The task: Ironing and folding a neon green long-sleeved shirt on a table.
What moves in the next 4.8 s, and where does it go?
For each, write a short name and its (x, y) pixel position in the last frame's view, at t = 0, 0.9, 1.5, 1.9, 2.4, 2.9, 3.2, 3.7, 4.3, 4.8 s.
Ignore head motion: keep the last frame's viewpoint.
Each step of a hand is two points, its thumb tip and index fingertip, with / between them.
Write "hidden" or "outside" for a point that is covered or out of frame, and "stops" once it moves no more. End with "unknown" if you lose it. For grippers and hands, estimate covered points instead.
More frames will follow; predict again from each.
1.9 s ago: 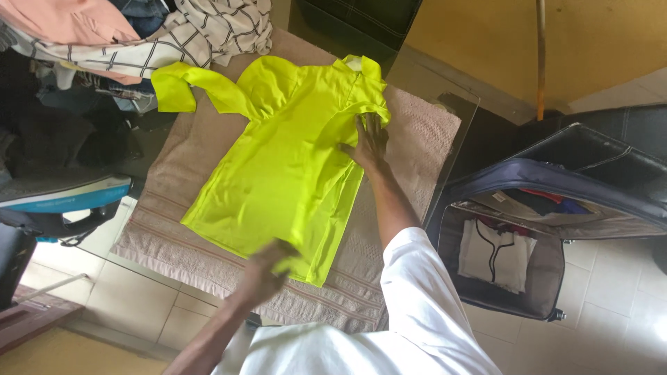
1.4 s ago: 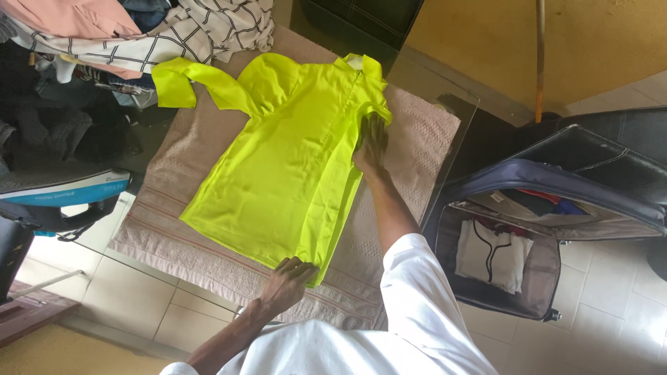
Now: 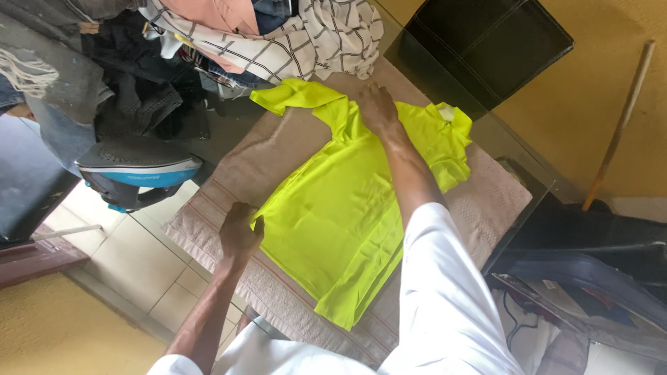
neon green long-sleeved shirt: (354, 198) (378, 213) (368, 206) (383, 204) (383, 212) (385, 211) (391, 211) (391, 214) (384, 218) (378, 224)
left hand: (261, 218)/(256, 212) (317, 242)/(309, 233) (299, 116)/(297, 107) (414, 235)/(422, 220) (372, 216)/(375, 209) (396, 119)/(387, 113) (411, 116)/(409, 113) (395, 178)/(397, 169) (304, 230)/(297, 212) (299, 277)/(300, 256)
right hand: (364, 104)/(360, 98) (402, 177)/(406, 166) (390, 217)/(395, 210) (426, 219)/(402, 208) (437, 251)/(441, 248) (415, 264)/(418, 262) (446, 281)/(441, 271) (431, 276)/(425, 273) (423, 268)/(427, 265) (427, 275)/(431, 270)

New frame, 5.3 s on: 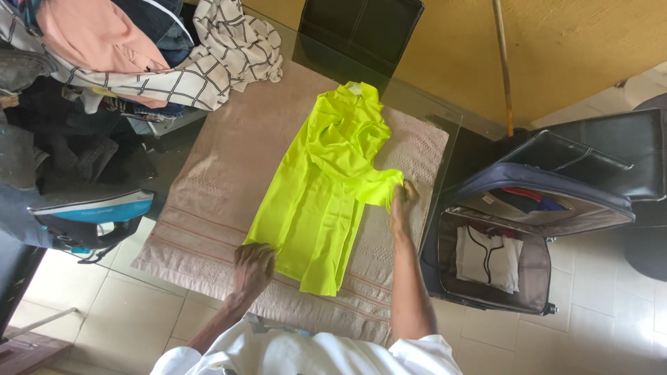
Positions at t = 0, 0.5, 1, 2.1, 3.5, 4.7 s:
left hand: (273, 257)/(272, 251) (286, 281)/(288, 270) (280, 279)/(281, 264) (270, 261)/(269, 251) (300, 192)/(299, 186) (326, 125)/(327, 123)
right hand: (399, 185)/(394, 189) (382, 182)/(381, 179) (298, 252)/(298, 238) (328, 279)/(329, 271) (359, 204)/(358, 202) (372, 148)/(373, 145)

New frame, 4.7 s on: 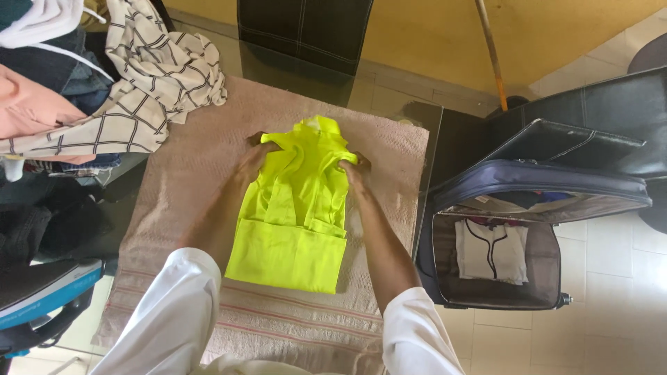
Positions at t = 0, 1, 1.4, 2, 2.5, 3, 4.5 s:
neon green long-sleeved shirt: (297, 206) (281, 261) (278, 254) (302, 264) (299, 267) (295, 270) (282, 270)
left hand: (280, 146)/(282, 143) (249, 289)/(245, 305) (240, 267)/(238, 260) (255, 245)/(242, 239) (267, 258)/(272, 251) (257, 306)/(241, 302) (246, 327)/(235, 323)
right hand: (339, 161)/(341, 156) (324, 241)/(329, 218) (315, 249)/(326, 230) (333, 297)/(342, 301) (319, 237)/(327, 227) (305, 233)/(313, 210) (330, 292)/(339, 292)

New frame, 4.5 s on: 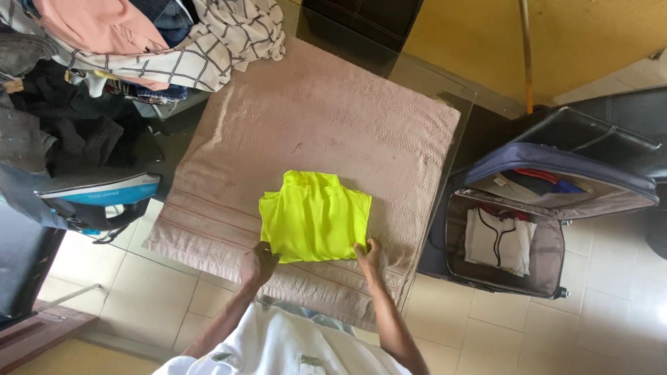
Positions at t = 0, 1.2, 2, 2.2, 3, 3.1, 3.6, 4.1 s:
blue and black steam iron: (101, 202) (101, 202) (101, 202) (101, 202) (83, 215) (89, 210) (170, 216) (298, 277)
left hand: (280, 254)/(271, 251) (269, 231)/(258, 229) (260, 218)/(253, 209) (259, 233)/(250, 210) (154, 308)/(160, 296) (149, 309)/(154, 299) (134, 369)/(156, 356) (284, 243)/(289, 236)
right hand: (354, 245)/(363, 248) (347, 246)/(351, 254) (335, 261)/(338, 262) (333, 266)/(352, 258) (88, 253)/(98, 224) (79, 242)/(96, 223) (153, 230)/(155, 233) (313, 261)/(309, 269)

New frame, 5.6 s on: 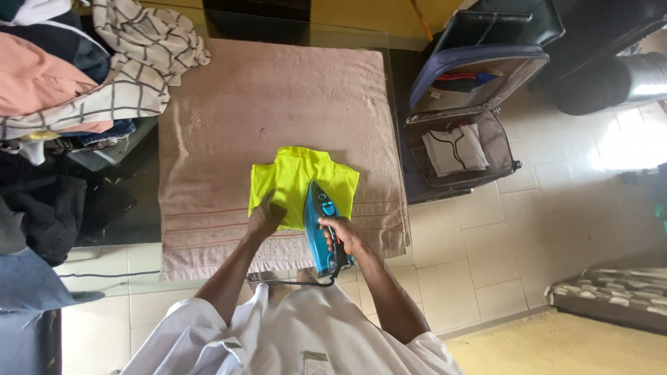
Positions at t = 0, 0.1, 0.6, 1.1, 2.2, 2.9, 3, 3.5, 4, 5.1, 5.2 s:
blue and black steam iron: (324, 229) (317, 227) (298, 204) (325, 212) (274, 204) (324, 200) (327, 196) (332, 221) (225, 196) (159, 222) (159, 222)
left hand: (285, 210)/(274, 189) (283, 214)/(278, 197) (263, 191)/(260, 175) (265, 225)/(250, 221) (254, 228)/(251, 226) (257, 231)/(253, 229) (256, 231)/(252, 229) (255, 231)/(251, 230) (177, 259)/(173, 250) (267, 277)/(266, 274) (270, 242)/(268, 245)
right hand: (321, 218)/(323, 228) (312, 219)/(316, 228) (290, 200)/(296, 209) (327, 203)/(329, 212) (264, 196)/(271, 206) (319, 191)/(323, 202) (324, 181)/(326, 193) (333, 212)/(335, 222) (213, 216)/(222, 222) (234, 233)/(234, 220) (279, 199)/(278, 194)

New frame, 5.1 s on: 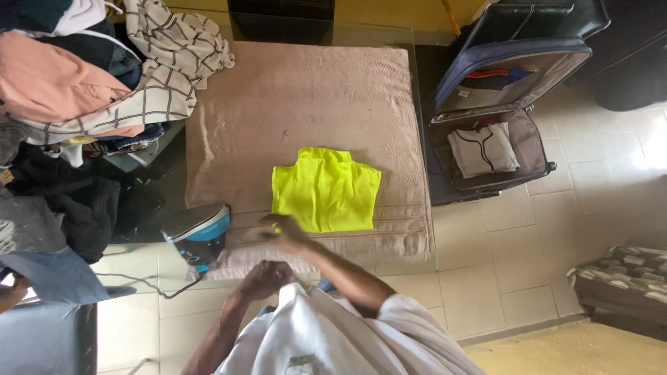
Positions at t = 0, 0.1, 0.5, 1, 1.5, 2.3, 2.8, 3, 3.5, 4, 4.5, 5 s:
neon green long-sleeved shirt: (325, 192) (325, 192) (330, 178) (331, 168) (335, 168) (322, 188) (351, 189) (333, 192) (322, 195) (327, 197) (325, 196) (321, 195)
left hand: (291, 280)/(290, 276) (294, 244)/(292, 246) (311, 142)/(310, 129) (304, 146)/(304, 141) (306, 164)/(303, 156) (287, 189)/(279, 186) (311, 179)/(313, 170) (295, 181)/(296, 175) (286, 193)/(272, 189) (289, 198)/(284, 191) stops
right hand: (259, 235)/(260, 222) (303, 202)/(302, 197) (346, 149)/(345, 140) (346, 148)/(345, 145) (345, 161)/(343, 153) (352, 190)/(357, 188) (376, 191)/(374, 183) (362, 196)/(372, 185) (349, 194)/(353, 184) (344, 187)/(354, 176) (344, 189)/(349, 183) (338, 187)/(341, 180)

